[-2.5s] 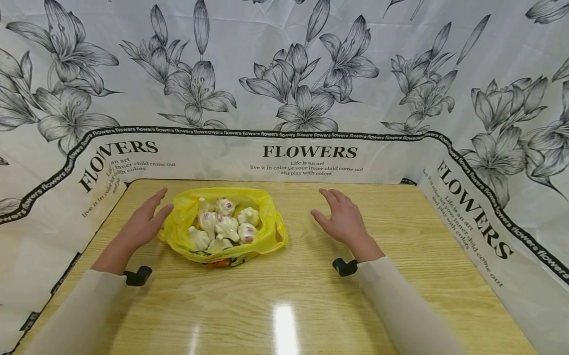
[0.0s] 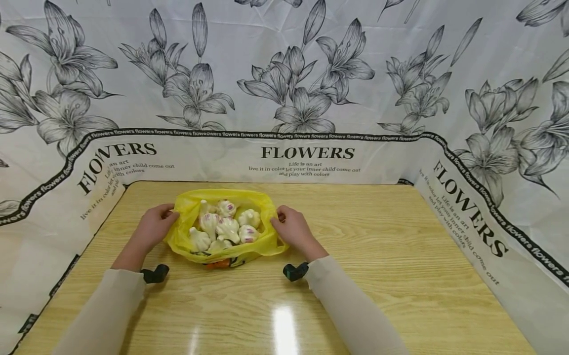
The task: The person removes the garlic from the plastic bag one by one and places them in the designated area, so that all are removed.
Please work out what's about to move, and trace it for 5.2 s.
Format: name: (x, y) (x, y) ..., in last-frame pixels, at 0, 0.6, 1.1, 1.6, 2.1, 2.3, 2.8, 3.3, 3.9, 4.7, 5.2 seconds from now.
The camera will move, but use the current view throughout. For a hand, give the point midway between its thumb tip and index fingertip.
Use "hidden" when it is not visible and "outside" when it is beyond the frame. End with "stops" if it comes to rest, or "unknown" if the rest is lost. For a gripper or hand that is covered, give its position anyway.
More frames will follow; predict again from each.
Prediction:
yellow plastic bag: (226, 227) (242, 228) (263, 228) (281, 228) stops
white garlic bulb: (249, 218) (264, 220) (282, 220) (299, 220) stops
garlic bulb with purple base: (248, 234) (264, 235) (284, 236) (303, 234) stops
white garlic bulb with stem: (220, 247) (237, 247) (258, 248) (277, 246) stops
left hand: (188, 208) (204, 208) (223, 209) (242, 209) (247, 207) (247, 208) (245, 207) (254, 207) (255, 213) unknown
right hand: (282, 218) (299, 218) (318, 218) (336, 216) (340, 215) (339, 217) (336, 220) (335, 220) (337, 209) (321, 209) (313, 213)

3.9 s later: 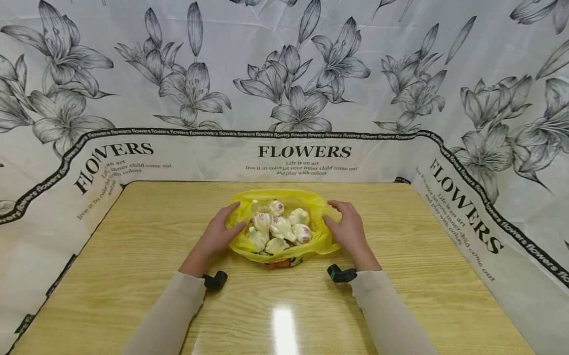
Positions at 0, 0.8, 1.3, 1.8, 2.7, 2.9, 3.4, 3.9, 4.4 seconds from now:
white garlic bulb: (299, 217) (299, 217) (299, 217) (297, 216) (299, 212) (301, 207) (317, 200) (339, 200) (352, 209)
right hand: (333, 208) (318, 207) (310, 211) (308, 214) (316, 207) (319, 202) (336, 193) (358, 192) (369, 200)

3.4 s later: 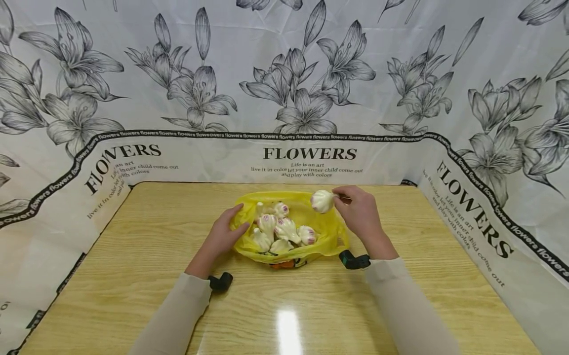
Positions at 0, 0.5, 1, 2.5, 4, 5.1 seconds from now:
white garlic bulb: (322, 201) (344, 202) (358, 211) (360, 221) stops
right hand: (341, 194) (363, 194) (374, 202) (377, 212) (322, 217) (311, 230)

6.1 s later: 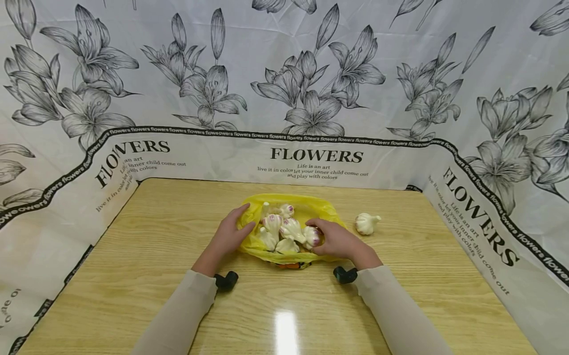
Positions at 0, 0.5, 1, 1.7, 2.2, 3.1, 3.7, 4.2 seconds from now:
garlic bulb with purple base: (313, 237) (311, 232) (311, 227) (316, 221) (331, 221) (356, 229) (371, 236) (375, 240)
right hand: (317, 236) (318, 231) (319, 227) (325, 219) (338, 220) (362, 228) (377, 234) (380, 239)

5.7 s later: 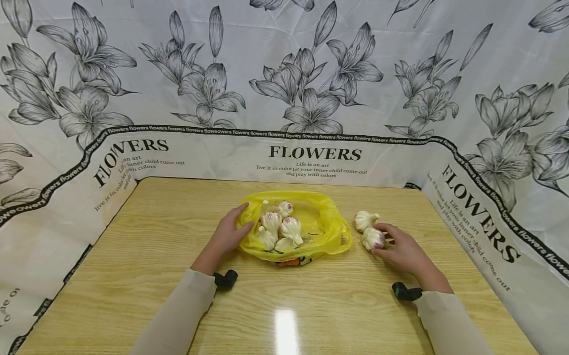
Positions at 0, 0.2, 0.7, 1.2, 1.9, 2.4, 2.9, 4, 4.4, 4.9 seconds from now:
right hand: (381, 237) (381, 237) (378, 232) (366, 225) (343, 221) (327, 223) (316, 226) (296, 235) (292, 237) (292, 240)

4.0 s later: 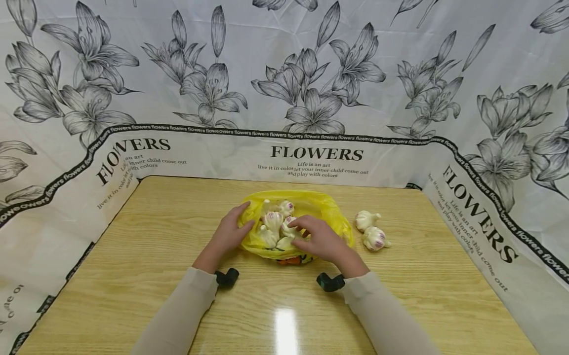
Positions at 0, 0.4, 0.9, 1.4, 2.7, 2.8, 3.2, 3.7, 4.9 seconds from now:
white garlic bulb with stem: (284, 244) (284, 244) (284, 244) (283, 245) (296, 231) (298, 230) (312, 222) (331, 214) (363, 208)
right hand: (298, 234) (294, 236) (293, 239) (294, 241) (316, 224) (318, 223) (332, 216) (351, 209) (386, 203)

